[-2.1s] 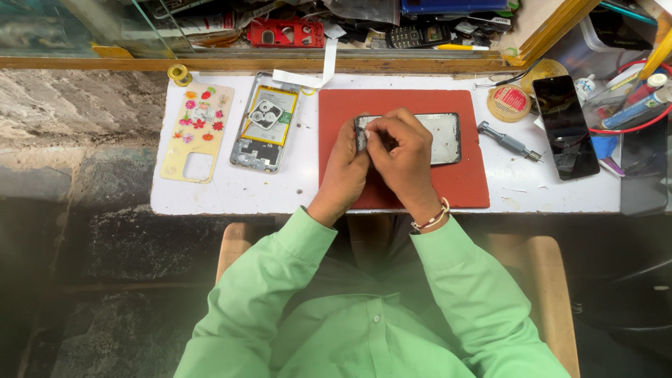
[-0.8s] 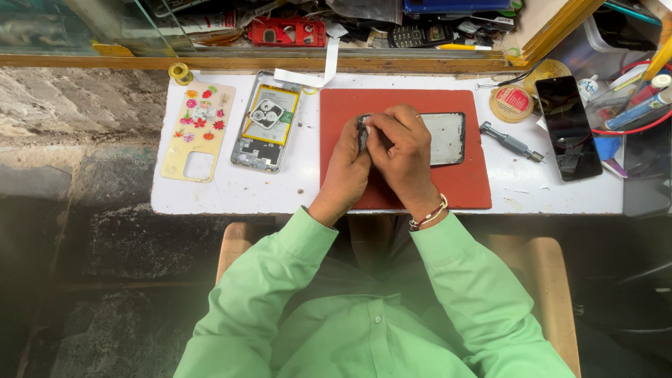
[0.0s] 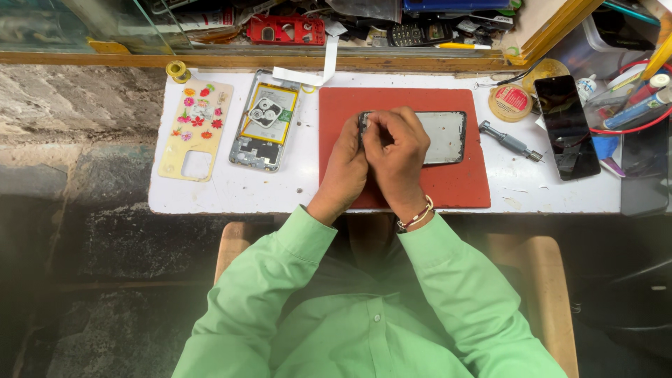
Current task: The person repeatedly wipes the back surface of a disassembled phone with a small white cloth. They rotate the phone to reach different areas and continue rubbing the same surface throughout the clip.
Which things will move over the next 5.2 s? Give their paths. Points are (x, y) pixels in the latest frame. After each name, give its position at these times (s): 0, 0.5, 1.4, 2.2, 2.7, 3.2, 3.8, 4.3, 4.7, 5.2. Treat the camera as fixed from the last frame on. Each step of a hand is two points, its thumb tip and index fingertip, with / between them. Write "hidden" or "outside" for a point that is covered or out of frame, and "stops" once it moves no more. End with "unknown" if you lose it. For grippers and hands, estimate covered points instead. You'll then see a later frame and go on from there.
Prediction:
small white cloth: (366, 120) (366, 120) (366, 119) (366, 121) (372, 121) (369, 123) (375, 121) (381, 120) (426, 118) (406, 129)
right hand: (371, 123)/(372, 118) (372, 121)/(374, 115) (371, 120)/(375, 117) (371, 120)/(375, 119) (378, 124)/(381, 120) (376, 122)/(379, 120) (380, 123)/(383, 118) (386, 124)/(389, 119) (433, 119)/(435, 117) (412, 132)/(412, 129)

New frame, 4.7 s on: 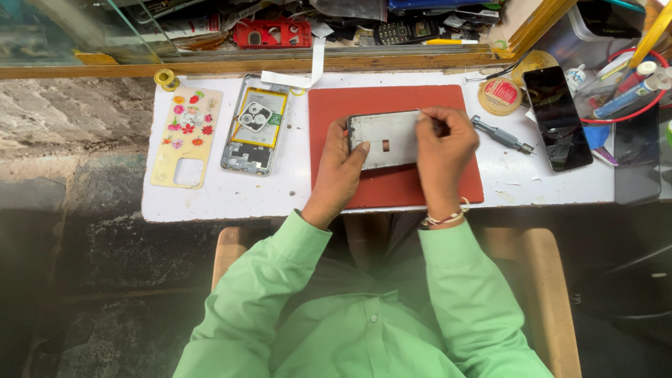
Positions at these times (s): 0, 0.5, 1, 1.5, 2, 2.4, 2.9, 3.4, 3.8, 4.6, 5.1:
small white cloth: (418, 114) (398, 127) (381, 127) (382, 126) (387, 125) (384, 127) (383, 126) (383, 125) (385, 125) (408, 122) (398, 124)
right hand: (425, 115)/(426, 114) (404, 130)/(404, 127) (385, 126)/(388, 125) (387, 128)/(389, 124) (392, 128)/(393, 123) (389, 127)/(391, 124) (388, 125)/(389, 123) (389, 127)/(390, 123) (391, 127)/(392, 123) (412, 123)/(412, 120) (402, 123)/(403, 122)

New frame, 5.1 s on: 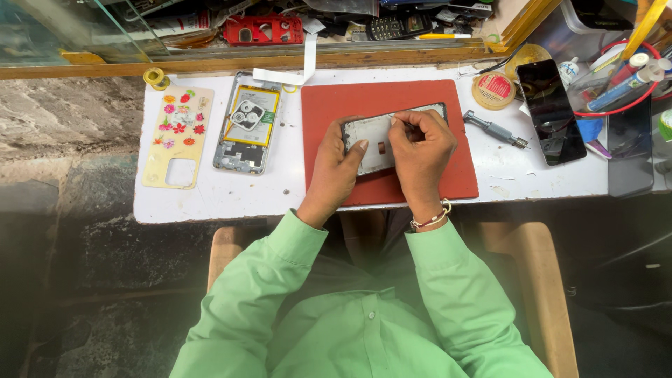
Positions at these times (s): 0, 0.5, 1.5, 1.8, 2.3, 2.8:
small white cloth: (393, 120) (398, 116) (444, 110) (443, 111) (407, 124) (437, 120)
right hand: (396, 119)/(397, 118) (400, 116)/(402, 115) (448, 109)/(452, 106) (445, 111)/(449, 106) (408, 124)/(411, 119) (439, 119)/(443, 114)

